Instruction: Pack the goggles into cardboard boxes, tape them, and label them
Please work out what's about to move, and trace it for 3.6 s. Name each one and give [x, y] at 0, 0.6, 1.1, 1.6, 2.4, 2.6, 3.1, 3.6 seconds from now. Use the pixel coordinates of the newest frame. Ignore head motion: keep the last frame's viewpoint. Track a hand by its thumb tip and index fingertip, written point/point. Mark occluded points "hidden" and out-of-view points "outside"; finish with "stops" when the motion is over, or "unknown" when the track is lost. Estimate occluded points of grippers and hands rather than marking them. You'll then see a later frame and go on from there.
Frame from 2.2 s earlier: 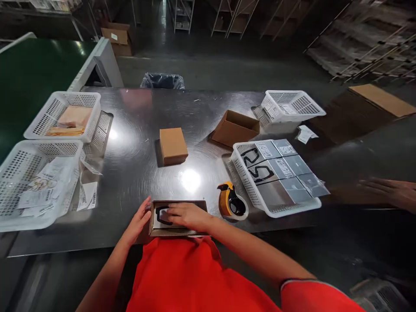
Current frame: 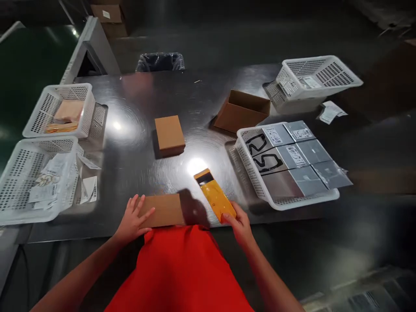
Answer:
yellow tape dispenser: [214, 196] [163, 212] [158, 211] [160, 213] [153, 213] [201, 208] [193, 203] [226, 176]
brown cardboard box: [166, 211] [163, 204] [163, 204] [165, 206] [154, 203] [156, 209] [157, 209] [178, 209]
left hand: [151, 227]/[154, 209] [133, 205]/[144, 209] [118, 207]/[121, 213] [142, 209]/[142, 210] [145, 226]/[142, 196] [145, 224]/[140, 196] [175, 221]/[174, 191] [173, 229]/[176, 194]
right hand: [220, 207]/[217, 206] [174, 208]/[181, 215] [156, 207]/[171, 214] [156, 208]/[172, 215] [155, 208]/[167, 214] [203, 202]/[216, 209] [195, 195]/[199, 196] [218, 175]/[224, 179]

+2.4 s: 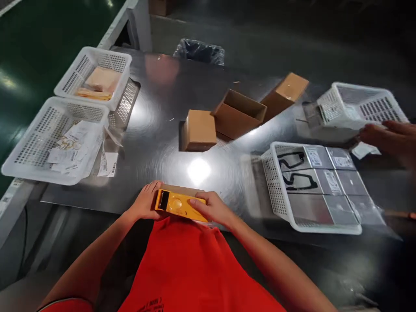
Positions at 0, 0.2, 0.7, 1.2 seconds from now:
yellow tape dispenser: [181, 205] [239, 211] [233, 206] [280, 192]
brown cardboard box: [179, 194] [180, 201] [184, 201] [218, 208]
left hand: [166, 214]/[167, 183] [166, 213]/[165, 183] [194, 216]/[199, 186] [202, 226]/[217, 192]
right hand: [190, 200]/[198, 209] [238, 207]/[248, 216] [221, 196]/[222, 198] [256, 183]/[258, 188]

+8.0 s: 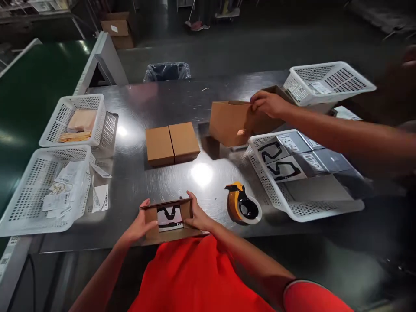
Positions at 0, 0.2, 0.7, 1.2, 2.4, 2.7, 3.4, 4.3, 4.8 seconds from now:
yellow tape dispenser: [243, 204] [243, 204] [243, 204] [243, 204] [182, 228] [180, 231] [183, 226] [218, 227] [218, 221]
brown cardboard box: [159, 145] [159, 145] [159, 145] [159, 145] [159, 145] [159, 145] [159, 145] [177, 223] [164, 222]
brown cardboard box: [169, 220] [170, 221] [171, 220] [173, 220] [172, 218] [172, 218] [180, 219] hidden hidden
left hand: [155, 217]/[146, 197] [152, 216]/[145, 198] [159, 226]/[157, 211] [160, 236]/[165, 218] [161, 216]/[162, 227] [140, 214]/[140, 221] [155, 217]/[157, 217] [162, 240]/[163, 207] [189, 238]/[195, 205]
right hand: [182, 221]/[187, 191] [186, 218]/[187, 202] [185, 217]/[186, 202] [190, 213]/[194, 199] [196, 222]/[204, 232] [187, 224]/[198, 236] [183, 221]/[196, 230] [222, 220]/[236, 230] [210, 210]/[215, 212]

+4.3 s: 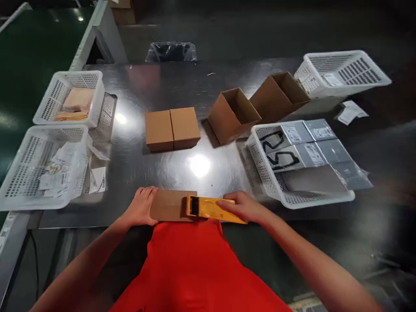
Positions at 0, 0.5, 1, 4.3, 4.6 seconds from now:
yellow tape dispenser: [213, 209] [208, 204] [239, 180] [238, 188] [238, 188]
brown cardboard box: [172, 206] [161, 205] [188, 203] [135, 128] [135, 128]
brown cardboard box: [233, 115] [233, 115] [233, 115] [170, 198] [166, 213]
boxed goggles: [299, 156] [299, 156] [299, 156] [211, 206] [173, 197]
left hand: [157, 220]/[159, 189] [183, 219]/[192, 189] [200, 229]/[208, 191] [174, 200]/[156, 177] [159, 203]/[160, 196]
right hand: [217, 202]/[230, 212] [206, 195]/[211, 197] [225, 177]/[230, 183] [218, 214]/[238, 174] [190, 222]/[179, 196]

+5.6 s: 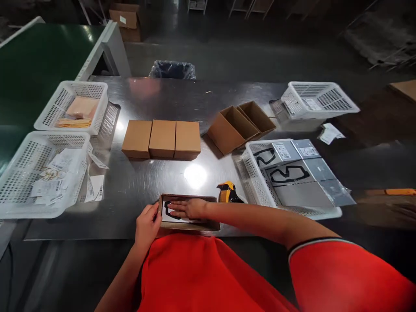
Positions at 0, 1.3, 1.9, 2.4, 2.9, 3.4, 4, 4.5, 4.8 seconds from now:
yellow tape dispenser: [229, 194] [229, 194] [229, 194] [215, 212] [178, 223] [171, 226] [171, 224] [169, 226] [175, 223]
brown cardboard box: [188, 215] [170, 219] [170, 222] [173, 219] [168, 213] [168, 213] [164, 216] [159, 217] [171, 212]
left hand: [157, 214]/[161, 207] [155, 224]/[153, 214] [154, 235]/[163, 217] [157, 236]/[167, 219] [151, 212]/[158, 217] [125, 214]/[125, 221] [144, 217]/[143, 211] [156, 239]/[142, 205] [158, 233]/[158, 202]
right hand: [181, 218]/[169, 220] [184, 215]/[184, 205] [194, 210]/[199, 198] [222, 217]/[219, 221] [192, 217]/[197, 227] [177, 218]/[190, 227] [177, 217]/[188, 227] [175, 216]/[188, 226] [186, 216]/[196, 224]

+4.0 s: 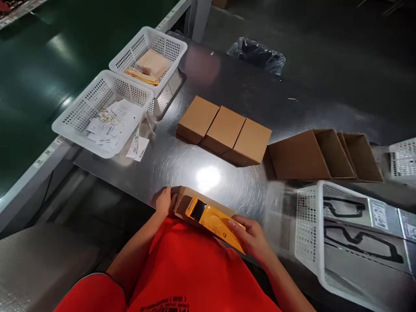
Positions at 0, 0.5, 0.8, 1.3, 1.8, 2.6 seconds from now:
yellow tape dispenser: [213, 222] [212, 223] [216, 222] [234, 228] [253, 235] [283, 247]
brown cardboard box: [198, 207] [199, 208] [226, 213] [243, 228] outside [252, 214]
left hand: [173, 195]/[172, 189] [180, 221]/[178, 185] [188, 220]/[198, 191] [201, 225]/[214, 198] [241, 255]/[264, 223] [206, 219]/[210, 223]
right hand: [226, 221]/[229, 234] [226, 219]/[232, 234] [238, 225]/[243, 238] [244, 225]/[245, 230] unknown

